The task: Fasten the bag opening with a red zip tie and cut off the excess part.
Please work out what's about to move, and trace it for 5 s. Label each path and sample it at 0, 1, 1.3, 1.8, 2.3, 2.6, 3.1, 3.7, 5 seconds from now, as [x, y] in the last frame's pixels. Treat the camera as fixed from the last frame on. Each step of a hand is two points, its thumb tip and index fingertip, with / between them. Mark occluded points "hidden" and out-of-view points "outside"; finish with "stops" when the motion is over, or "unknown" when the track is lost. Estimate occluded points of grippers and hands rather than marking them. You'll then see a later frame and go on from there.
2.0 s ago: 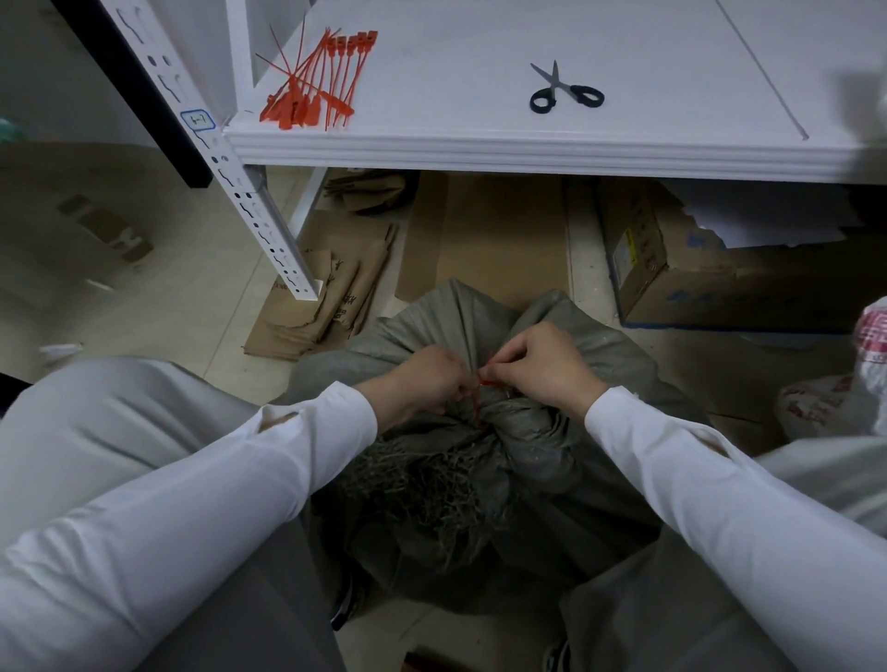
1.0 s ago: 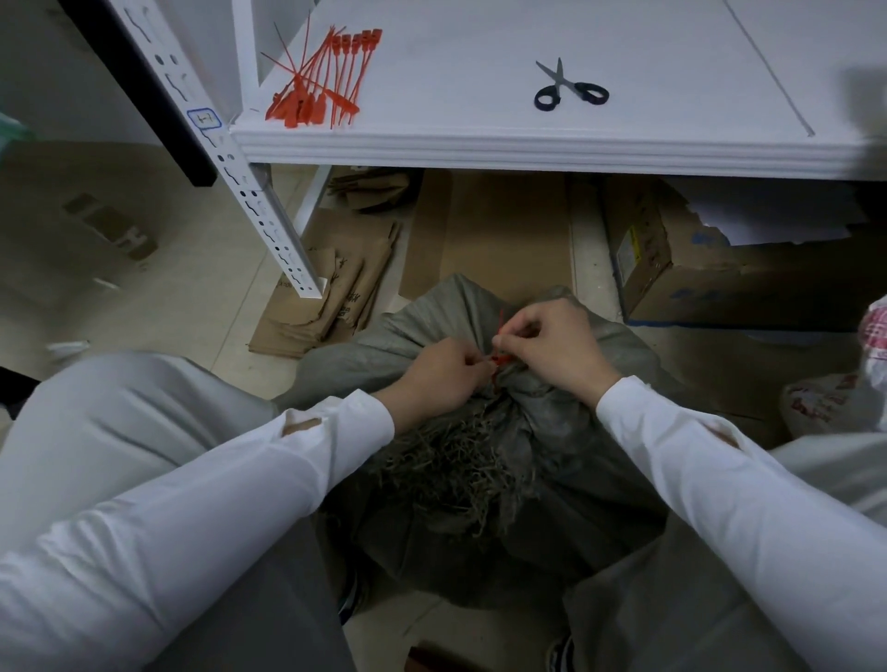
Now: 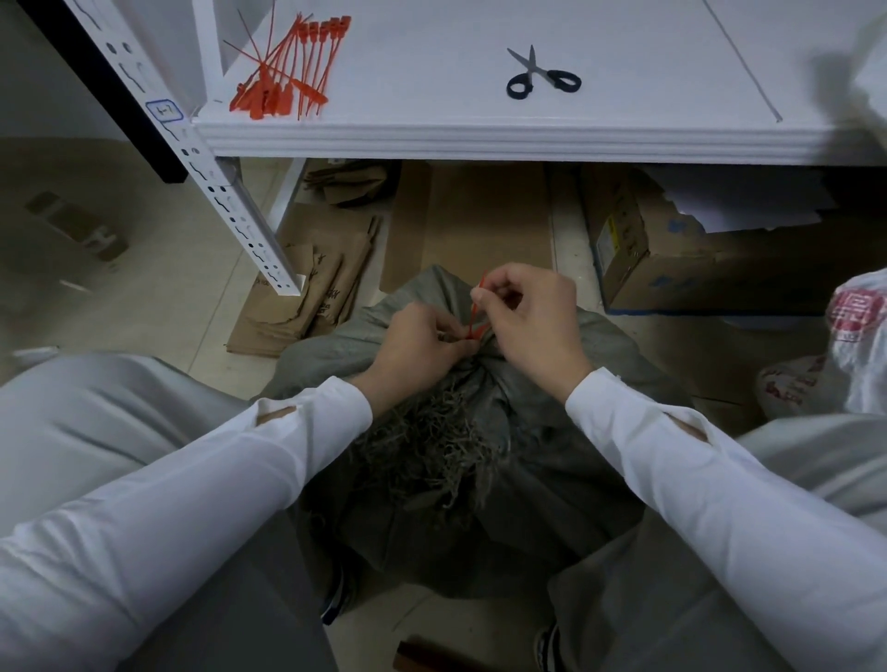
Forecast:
green woven bag: [468, 436] [474, 437] [469, 437] [467, 438] [467, 438] [469, 437] [468, 436] [472, 438] [487, 431]
red zip tie: [475, 333] [461, 372] [463, 372] [474, 354] [474, 350] [466, 352] [449, 361] [456, 353] [453, 349]
left hand: [475, 342]/[464, 347] [472, 316]/[471, 327] [470, 349]/[468, 332] [479, 340]/[470, 341] [480, 331]/[463, 345] [463, 315]/[448, 339] [452, 342]/[453, 345] [462, 349]/[438, 365] [441, 152]/[443, 147]
right hand: [473, 288]/[475, 295] [463, 344]/[468, 346] [468, 325]/[469, 341] [476, 292]/[473, 319] [475, 287]/[470, 309] [481, 350]/[480, 302] [473, 370]/[491, 347] [479, 372]/[489, 347] [523, 97]/[536, 74]

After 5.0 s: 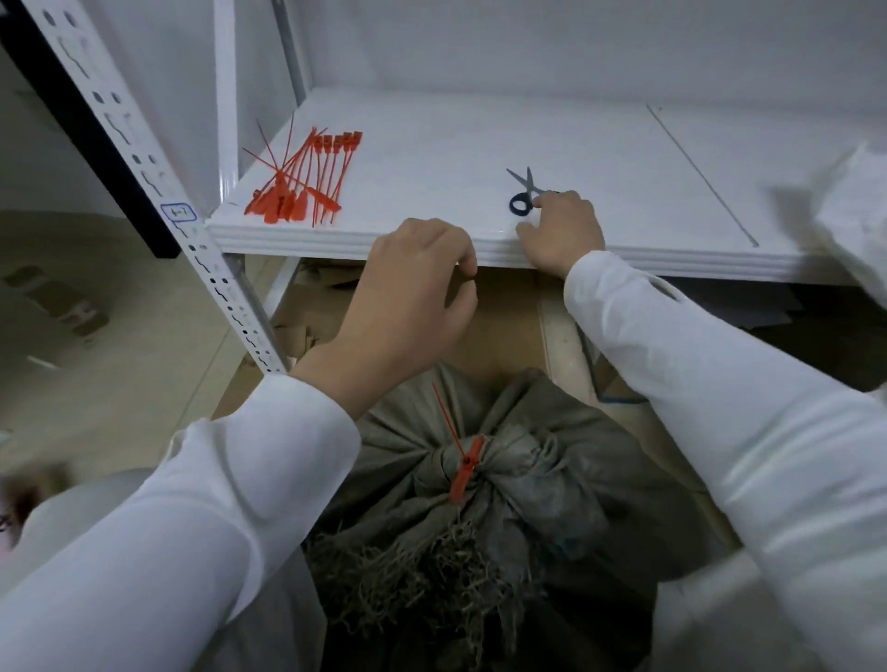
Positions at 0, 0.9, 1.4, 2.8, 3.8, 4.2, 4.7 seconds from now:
black-handled scissors: [531, 193] [520, 203] [500, 340] [541, 462] [486, 474] stops
left hand: [464, 280]/[466, 275] [437, 295]/[437, 281] [483, 328]/[481, 375] [442, 389]/[429, 384] [452, 392]/[449, 398] [456, 391]/[451, 395] [450, 408]/[449, 413]
right hand: [529, 219]/[539, 198] [538, 225]/[546, 217] [543, 393]/[540, 379] [552, 471]/[569, 449] [502, 483]/[536, 466] stops

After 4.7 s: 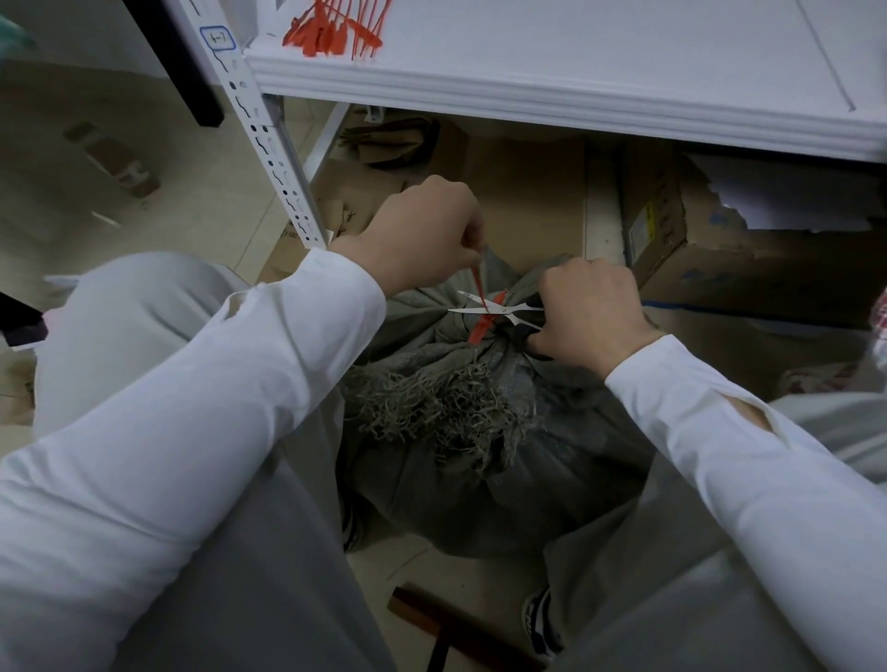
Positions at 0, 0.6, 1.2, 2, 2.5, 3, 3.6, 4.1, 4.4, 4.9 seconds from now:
left hand: [477, 246]/[475, 252] [485, 247]/[478, 252] [480, 248]/[472, 255] [475, 243]/[466, 249] [498, 249]/[488, 252] [493, 246]/[483, 245] [505, 250]/[494, 250] [508, 253]/[498, 252] [504, 247]/[496, 247] [487, 243]/[476, 241]
right hand: [520, 330]/[555, 310] [512, 331]/[537, 284] [530, 321]/[547, 299] [530, 322]/[557, 305] [518, 325]/[548, 305] [531, 324]/[556, 307] [512, 329]/[560, 314] [514, 334]/[558, 315] [511, 329]/[557, 312] [524, 330]/[548, 308]

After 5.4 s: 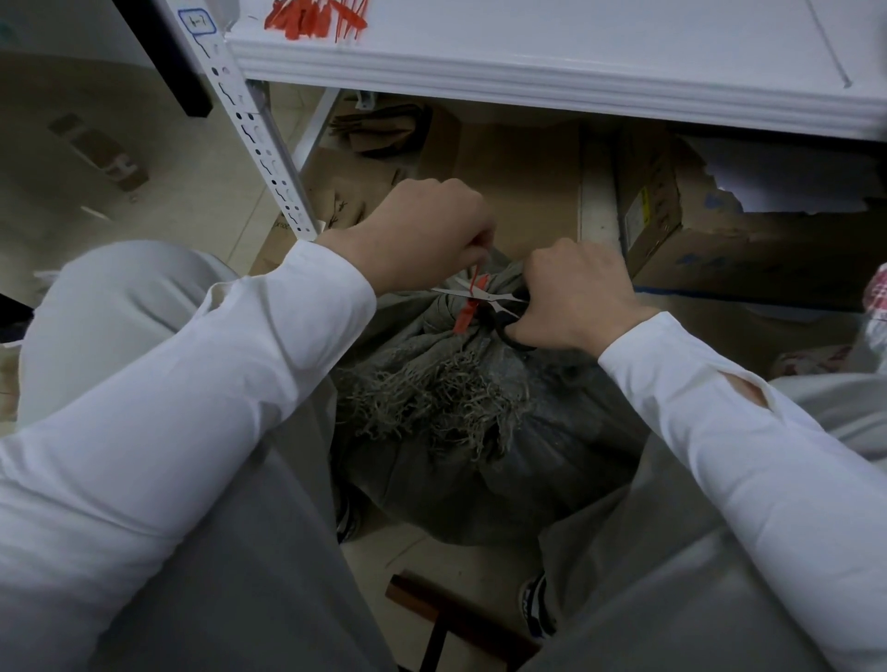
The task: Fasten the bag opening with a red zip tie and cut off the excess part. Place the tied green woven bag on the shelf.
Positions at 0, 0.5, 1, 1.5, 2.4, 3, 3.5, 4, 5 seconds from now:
green woven bag: [485, 403] [485, 403] [485, 403] [485, 403] [485, 403] [485, 403] [485, 403] [485, 403] [473, 436]
red zip tie: [468, 310] [468, 314] [480, 300] [480, 300] [480, 300] [480, 300] [480, 300] [480, 300] [504, 281]
black-handled scissors: [492, 298] [491, 298] [494, 288] [538, 207] [507, 10] outside outside [443, 7] [447, 8]
thin red zip tie tail: hidden hidden [467, 248] [465, 88] outside outside outside [409, 9] [409, 9]
left hand: [488, 239]/[481, 242] [479, 232]/[470, 234] [473, 196]/[459, 197] [423, 62]/[432, 114] outside outside [401, 16]/[402, 2] [404, 8]/outside [458, 347]/[437, 246]
right hand: [500, 321]/[545, 305] [510, 317]/[539, 293] [495, 306]/[544, 296] [500, 200]/[531, 255] [449, 7]/[480, 39] outside outside outside [515, 258]/[508, 223]

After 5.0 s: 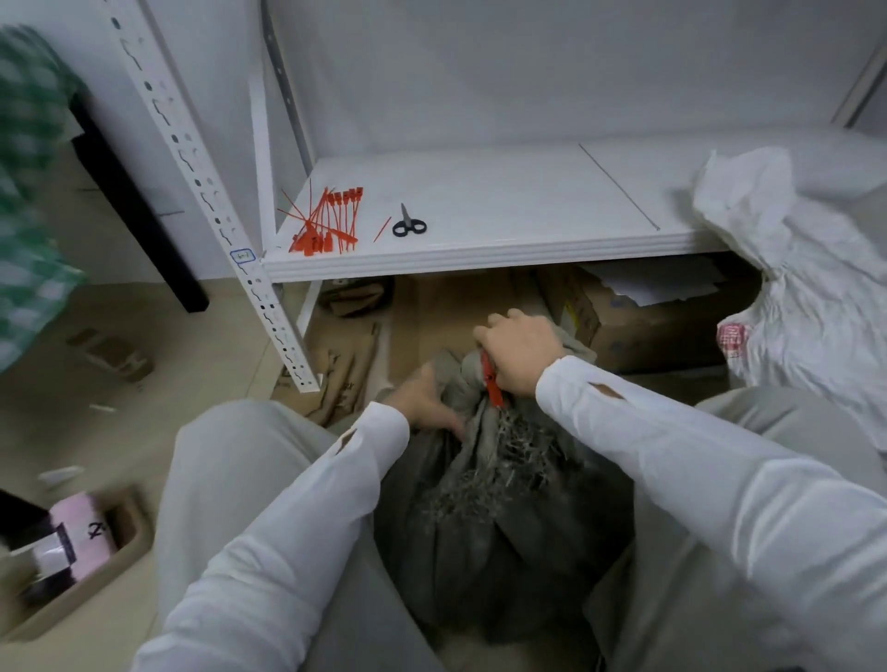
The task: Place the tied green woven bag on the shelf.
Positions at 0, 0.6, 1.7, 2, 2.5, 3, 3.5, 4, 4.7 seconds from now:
green woven bag: [499, 499] [525, 410] [695, 222] [662, 266] [639, 244] [632, 239] stops
red zip tie: [491, 381] [563, 226] outside [779, 50] [713, 150] [728, 143] [743, 135] stops
left hand: [470, 436]/[435, 368] [519, 286]/[505, 303] outside [672, 45]/[677, 47] [679, 140]/[665, 56] [651, 272]/[689, 169] [653, 248]/[683, 155] stops
right hand: [494, 363]/[484, 343] [585, 171]/[549, 171] [779, 124]/outside [707, 265]/[715, 143] [693, 246]/[695, 160] [690, 246]/[704, 170] [733, 276]/[779, 239] [720, 229]/[758, 241] [761, 241]/[750, 237]

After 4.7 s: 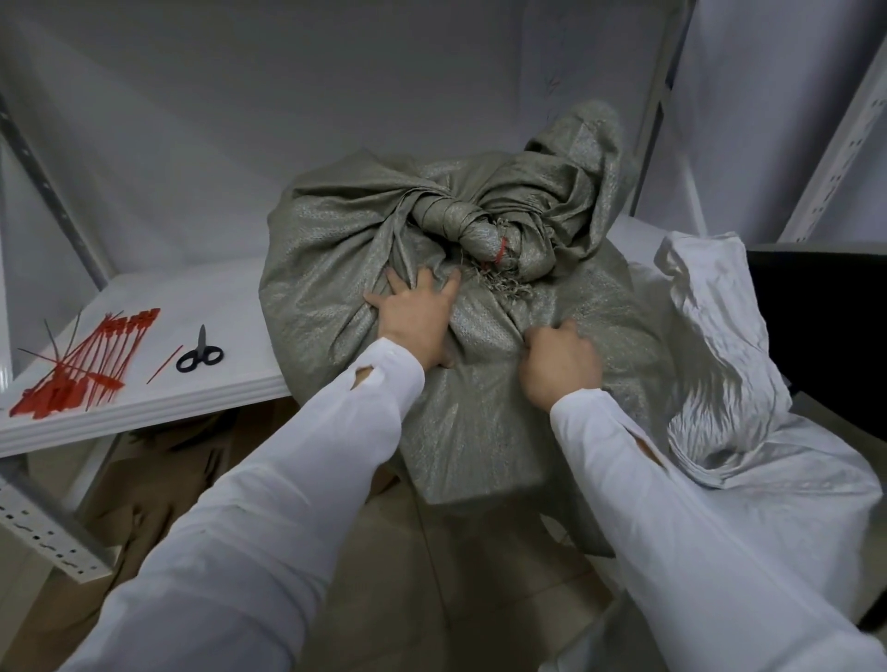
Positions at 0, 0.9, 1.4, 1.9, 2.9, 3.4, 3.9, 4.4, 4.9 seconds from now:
green woven bag: [468, 326] [468, 320] [450, 291] [394, 227] [477, 239] [554, 225] [568, 222] stops
red zip tie: [502, 249] [501, 238] [475, 167] [359, 72] hidden hidden hidden hidden hidden
left hand: [453, 362]/[455, 266] [436, 323]/[435, 260] [424, 283]/[398, 227] [405, 225]/[364, 188] [425, 247]/[369, 197] [489, 239]/[448, 189] [520, 235]/[478, 204] [553, 264]/[509, 227] [537, 284]/[502, 232]
right hand: [541, 352]/[535, 346] [574, 393]/[622, 361] [643, 196]/[632, 206] [509, 92]/[502, 103] [532, 278]/[553, 244] [559, 263]/[581, 236] [569, 249]/[571, 224] [601, 231]/[603, 234] [576, 261]/[572, 250]

